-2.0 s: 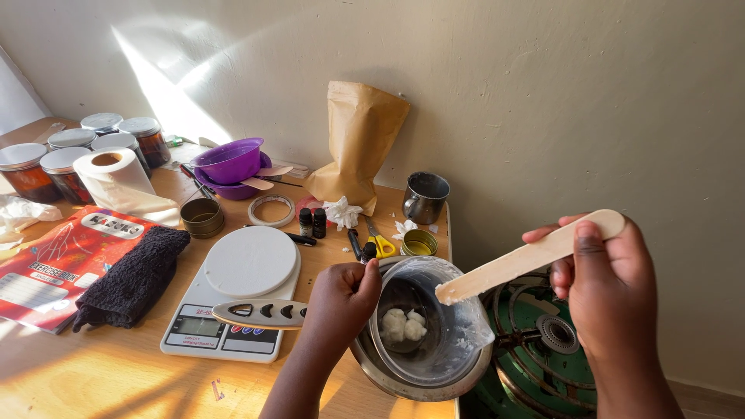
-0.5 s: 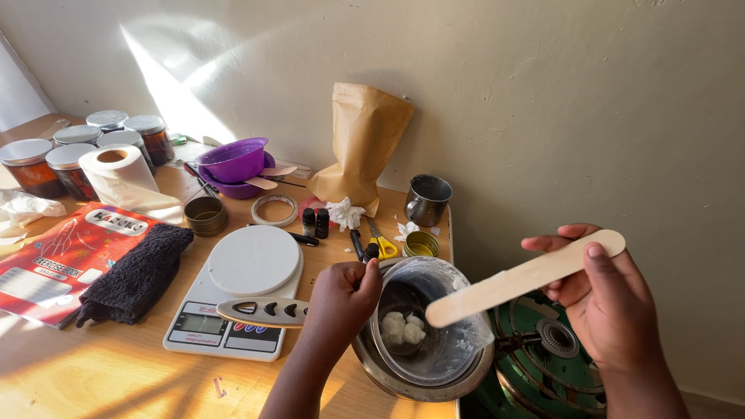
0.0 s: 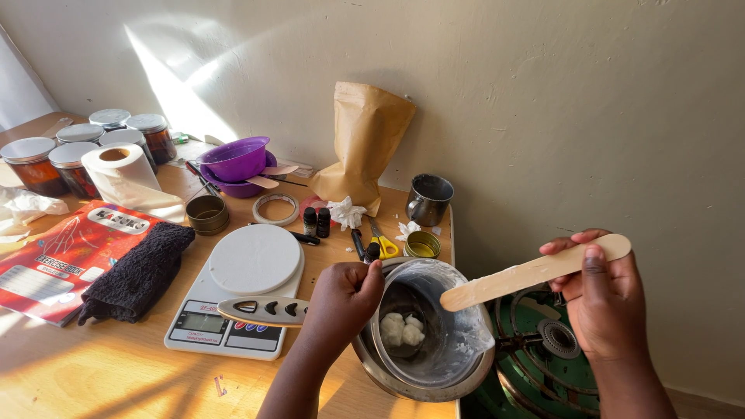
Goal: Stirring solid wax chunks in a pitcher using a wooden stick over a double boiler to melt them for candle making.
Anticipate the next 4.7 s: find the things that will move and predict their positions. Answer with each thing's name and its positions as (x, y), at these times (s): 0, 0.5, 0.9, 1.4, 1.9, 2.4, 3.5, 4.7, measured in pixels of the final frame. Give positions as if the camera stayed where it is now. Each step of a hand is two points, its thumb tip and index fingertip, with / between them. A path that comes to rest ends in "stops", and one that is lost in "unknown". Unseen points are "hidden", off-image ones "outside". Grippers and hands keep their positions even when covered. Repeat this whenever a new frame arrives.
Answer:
wooden stirring stick: (536, 272) (607, 280) (582, 326) (561, 310) (541, 297) (550, 298) (469, 317) (457, 322)
right hand: (592, 246)/(578, 246) (678, 261)/(659, 253) (633, 317)/(642, 314) (608, 302)/(620, 295) (586, 286)/(597, 280) (596, 279)/(599, 270) (490, 334)/(471, 328) (484, 345)/(453, 332)

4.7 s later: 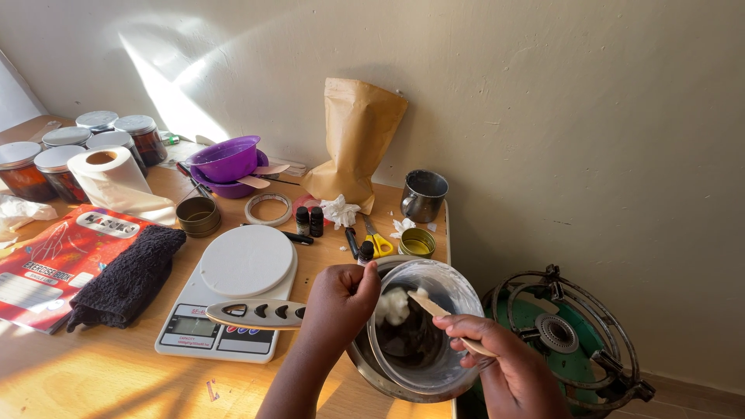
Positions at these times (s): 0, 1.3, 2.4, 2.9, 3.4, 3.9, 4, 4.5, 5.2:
wooden stirring stick: (449, 321) (463, 314) (469, 323) (452, 337) (432, 333) (445, 338) (448, 340) (466, 335) (449, 342)
right hand: (477, 344)/(445, 332) (493, 328)/(481, 324) (501, 334)/(494, 324) (470, 347)/(448, 338) (470, 364)/(444, 347) (480, 337)/(463, 330) (481, 341)/(465, 336) (499, 346)/(485, 338) (474, 347)/(461, 341)

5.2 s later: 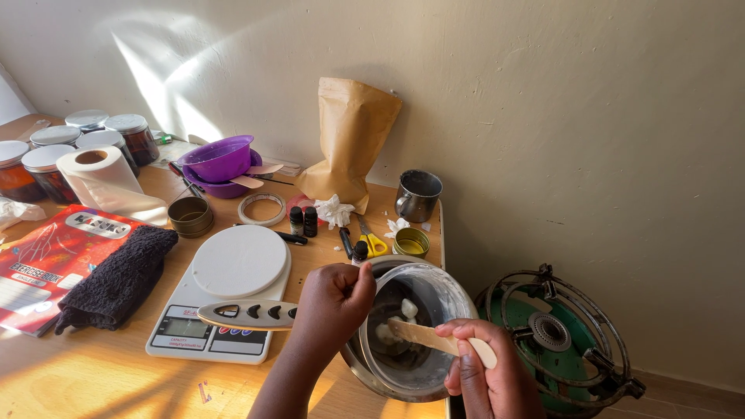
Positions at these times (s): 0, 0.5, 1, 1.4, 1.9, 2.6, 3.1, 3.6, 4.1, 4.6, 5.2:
wooden stirring stick: (441, 341) (433, 346) (437, 336) (433, 347) (422, 322) (437, 342) (434, 320) (437, 326) (439, 337) (434, 315) (430, 331)
right hand: (466, 345)/(454, 339) (451, 365)/(439, 353) (466, 345)/(451, 336) (430, 361)/(423, 346) (441, 351)/(423, 341) (457, 341)/(441, 338) (444, 356)/(427, 339) (465, 332)/(452, 324) (461, 343)/(438, 335) (458, 340)/(444, 331) (461, 326)/(448, 321)

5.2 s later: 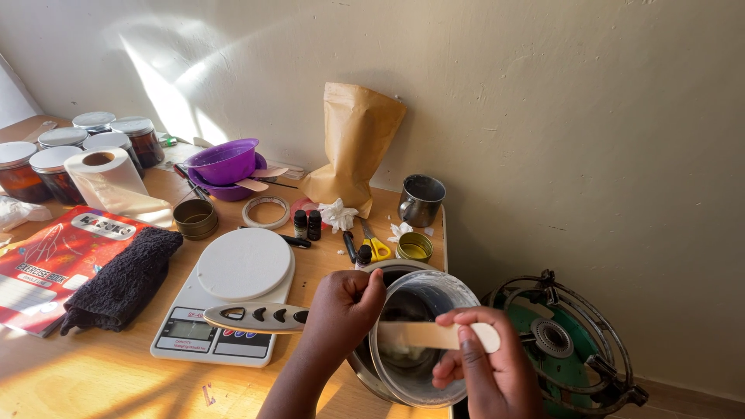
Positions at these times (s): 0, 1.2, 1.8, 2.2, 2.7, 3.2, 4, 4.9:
wooden stirring stick: (438, 335) (456, 329) (447, 335) (441, 331) (438, 348) (446, 322) (445, 339) (461, 323)
right hand: (468, 330)/(455, 326) (496, 330)/(491, 323) (461, 369)/(447, 351) (466, 350)/(448, 347) (472, 338)/(450, 336) (474, 356)/(444, 339) (476, 334)/(451, 334) (505, 322)/(484, 317)

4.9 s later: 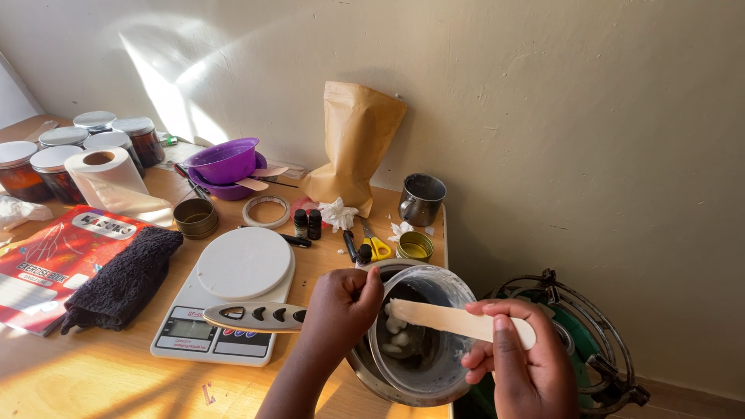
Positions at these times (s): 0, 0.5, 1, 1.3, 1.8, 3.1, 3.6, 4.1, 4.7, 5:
wooden stirring stick: (460, 322) (450, 333) (436, 348) (443, 323) (445, 331) (452, 337) (446, 345) (457, 345) (444, 342) (435, 323)
right hand: (504, 321)/(483, 316) (487, 332)/(466, 328) (461, 342)/(439, 342) (469, 353)/(440, 338) (475, 332)/(448, 326) (485, 339)/(460, 336) (471, 345)/(450, 343) (483, 347)/(460, 343) (468, 351)/(442, 341) (458, 377)/(437, 342)

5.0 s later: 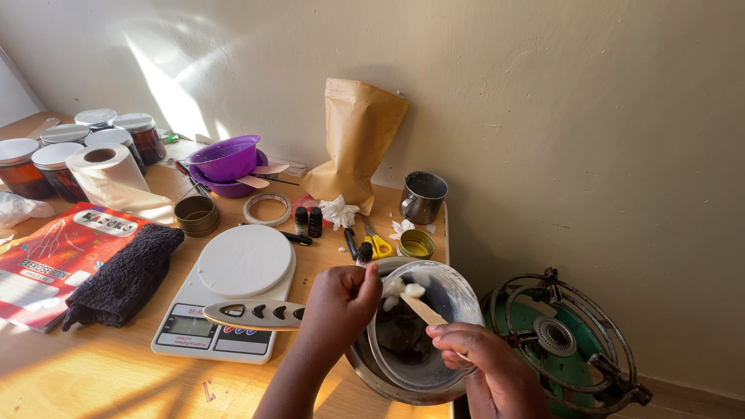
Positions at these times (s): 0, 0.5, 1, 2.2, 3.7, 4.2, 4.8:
wooden stirring stick: (435, 321) (450, 329) (434, 337) (437, 339) (465, 311) (456, 308) (447, 303)
clear plastic pitcher with wax: (426, 326) (424, 325) (420, 320) (421, 323) (419, 299) (414, 298) (411, 300)
left hand: (378, 269)/(352, 303) (376, 267)/(353, 302) (373, 264)/(350, 300) (375, 267)/(349, 301) (385, 260)/(374, 275) (373, 264)/(350, 293) (391, 252)/(354, 265)
right hand: (458, 376)/(437, 341) (488, 325)/(462, 320) (454, 337)/(451, 304) (449, 342)/(454, 343) (471, 310)/(473, 309) (460, 301)/(464, 302) (459, 292)/(453, 297)

